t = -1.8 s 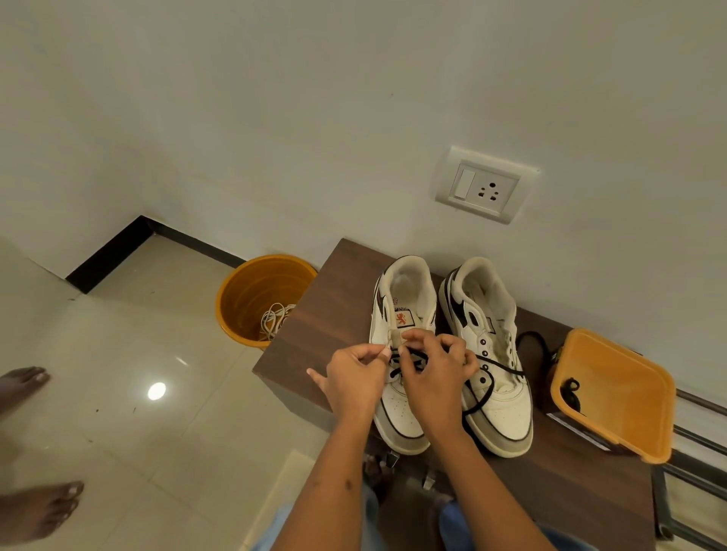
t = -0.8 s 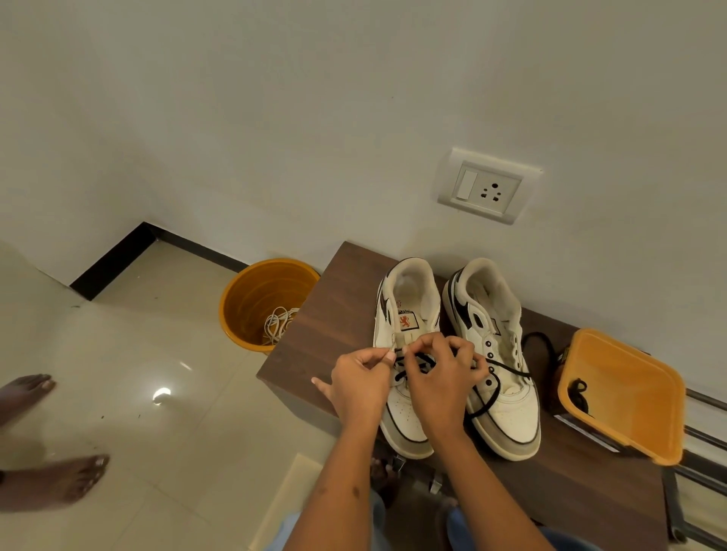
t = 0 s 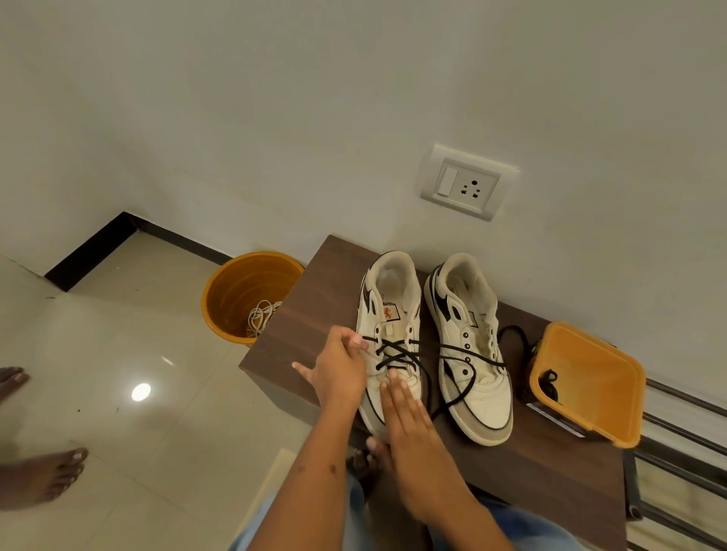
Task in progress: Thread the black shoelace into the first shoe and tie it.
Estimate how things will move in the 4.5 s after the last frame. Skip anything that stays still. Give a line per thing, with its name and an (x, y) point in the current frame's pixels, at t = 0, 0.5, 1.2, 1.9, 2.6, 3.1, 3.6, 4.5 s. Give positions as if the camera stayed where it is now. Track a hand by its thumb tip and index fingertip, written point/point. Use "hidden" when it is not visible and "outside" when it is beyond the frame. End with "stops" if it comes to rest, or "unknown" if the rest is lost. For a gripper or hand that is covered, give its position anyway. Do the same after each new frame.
left hand: (349, 335)/(357, 337) (374, 335)/(374, 325) (376, 333)/(380, 335) (334, 324)/(341, 319) (383, 343)/(384, 360) (342, 331)/(344, 339) (369, 333)/(368, 336) (374, 315)/(378, 341)
right hand: (372, 433)/(381, 377) (367, 436)/(384, 378) (367, 442)/(387, 379) (364, 447)/(383, 380) (392, 376)/(384, 365) (419, 357)/(423, 328) (419, 359)/(418, 359) (449, 335)/(442, 329)

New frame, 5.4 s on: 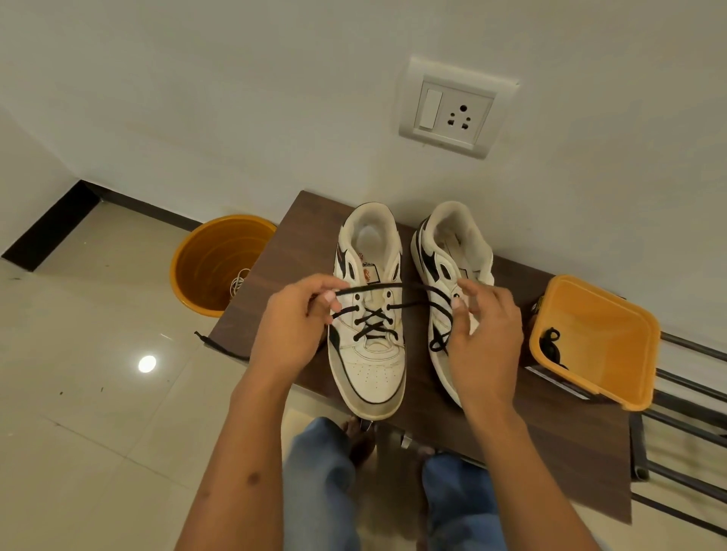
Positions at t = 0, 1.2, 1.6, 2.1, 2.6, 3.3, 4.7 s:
black shoelace: (378, 312) (371, 318) (364, 315) (364, 317) (373, 312) stops
left hand: (329, 291)/(349, 284) (355, 290)/(355, 294) (354, 291)/(355, 291) (356, 290)/(357, 291) (352, 293)/(356, 295) (362, 295)/(361, 292) (372, 320)/(373, 342)
right hand: (459, 299)/(458, 277) (389, 305)/(391, 297) (365, 297)/(368, 291) (368, 303)/(370, 302) (400, 314)/(387, 291) (386, 408)/(368, 366) (371, 365)/(360, 338)

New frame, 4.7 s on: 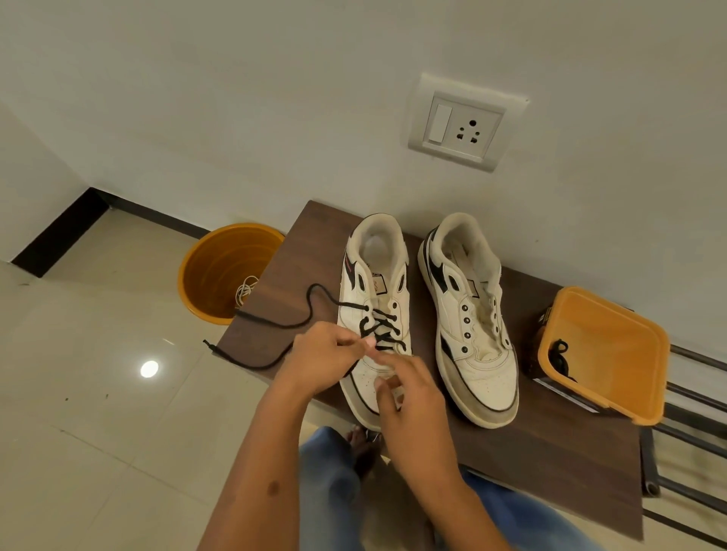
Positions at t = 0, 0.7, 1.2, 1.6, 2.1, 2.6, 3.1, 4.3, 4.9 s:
black shoelace: (381, 326) (413, 337) (406, 329) (388, 322) (383, 322) (385, 322) (396, 331) (396, 331) (385, 322)
left hand: (380, 331)/(381, 352) (415, 332)/(423, 330) (434, 327)/(436, 307) (358, 303)/(365, 297) (373, 294)/(375, 287) (381, 306)/(380, 298) (392, 309)/(388, 305) (390, 309)/(393, 309) (374, 286)/(371, 263)
right hand: (379, 375)/(368, 348) (424, 331)/(415, 338) (423, 328)/(412, 324) (437, 325)/(422, 317) (405, 301)/(403, 300) (394, 308)/(394, 307) (403, 310)/(396, 307) (409, 311)/(398, 309) (475, 294)/(476, 299)

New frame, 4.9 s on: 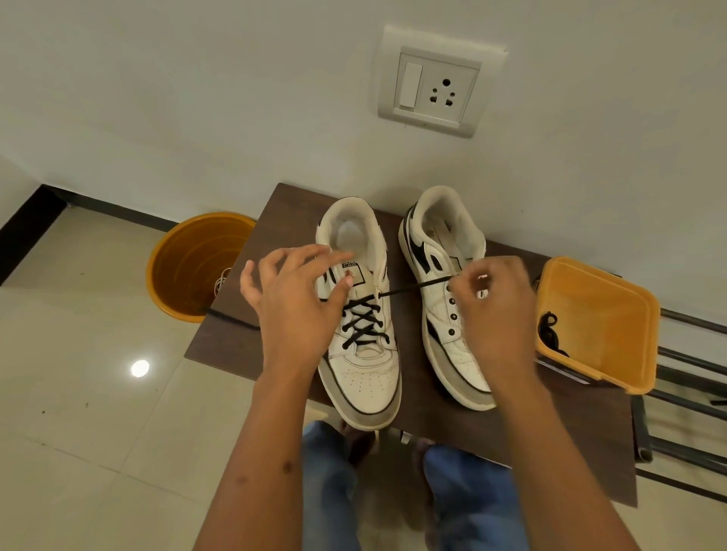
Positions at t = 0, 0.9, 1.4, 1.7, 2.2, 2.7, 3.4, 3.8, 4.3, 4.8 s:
left hand: (350, 273)/(346, 248) (350, 269)/(340, 245) (350, 269)/(342, 244) (347, 268)/(332, 242) (374, 283)/(380, 293) (357, 257)/(372, 263) (393, 280)/(397, 286) (352, 267)/(328, 231) (347, 267)/(351, 259) (368, 286)/(368, 282)
right hand: (459, 274)/(461, 279) (382, 300)/(386, 290) (410, 287)/(413, 271) (414, 289)/(415, 286) (377, 292)/(373, 275) (361, 294)/(358, 298) (395, 288)/(388, 296) (411, 286)/(404, 286) (371, 277)/(380, 271) (385, 286)/(375, 288)

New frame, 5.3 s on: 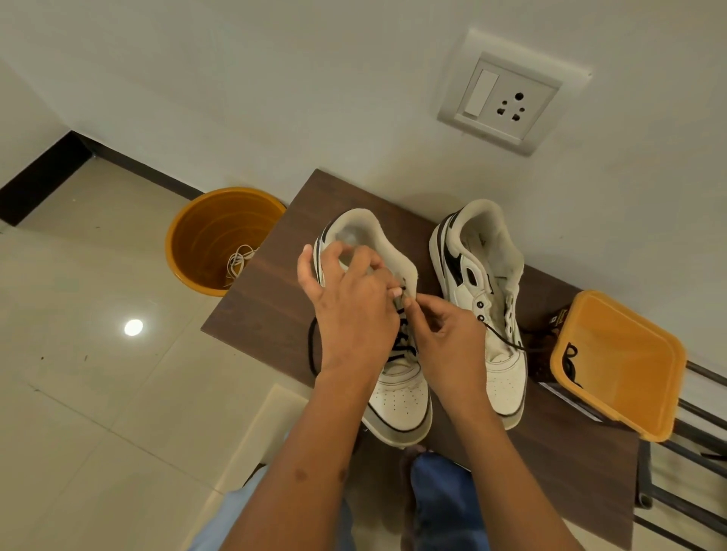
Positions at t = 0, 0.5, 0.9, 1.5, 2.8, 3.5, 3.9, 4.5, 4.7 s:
black shoelace: (403, 326) (393, 324) (393, 327) (390, 345) (390, 333) (392, 329) (385, 338) (390, 335) (390, 335)
left hand: (389, 290)/(391, 287) (395, 286)/(384, 282) (400, 286)/(399, 286) (394, 301)/(397, 302) (389, 285)/(382, 287) (388, 285)/(384, 285) (391, 286)/(386, 286) (370, 268)/(376, 256) (367, 286)/(376, 273)
right hand: (407, 299)/(399, 293) (404, 300)/(401, 290) (407, 303)/(400, 293) (402, 316)/(394, 315) (422, 315)/(419, 315) (580, 306)/(580, 302) (403, 306)/(405, 305) (422, 331)/(427, 315) (421, 351)/(421, 347)

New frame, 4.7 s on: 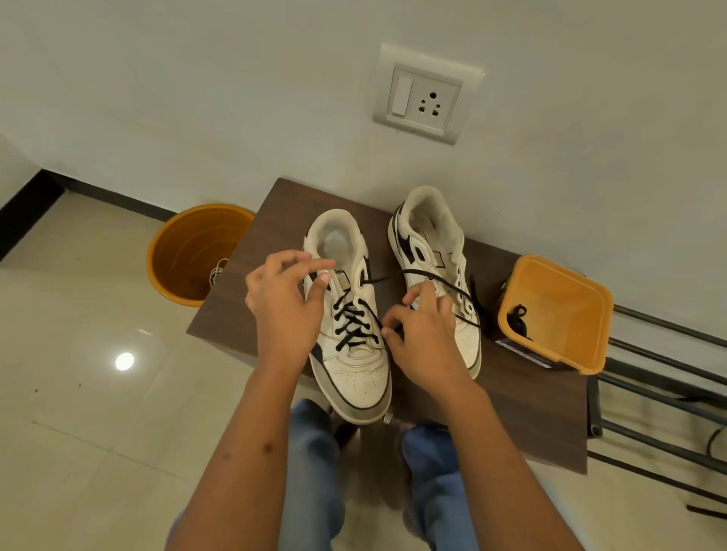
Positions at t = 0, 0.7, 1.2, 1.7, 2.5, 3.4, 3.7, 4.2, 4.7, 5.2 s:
black shoelace: (356, 315) (365, 317) (385, 309) (376, 318) (372, 321) (361, 316) (351, 312) (344, 311) stops
left hand: (326, 271)/(333, 260) (376, 320)/(382, 335) (369, 299)/(381, 320) (366, 300)/(374, 325) (382, 307)/(383, 272) (341, 273)/(324, 273) (317, 285)/(316, 277) (324, 281)/(322, 272) (327, 282)/(328, 269) (331, 283)/(328, 271)
right hand: (383, 325)/(384, 322) (409, 337)/(398, 311) (434, 296)/(430, 299) (383, 320)/(377, 307) (379, 321)/(367, 296) (374, 311)/(370, 299) (357, 291)/(355, 280) (351, 296)/(342, 285) (345, 286)/(341, 286) (348, 289)/(347, 282)

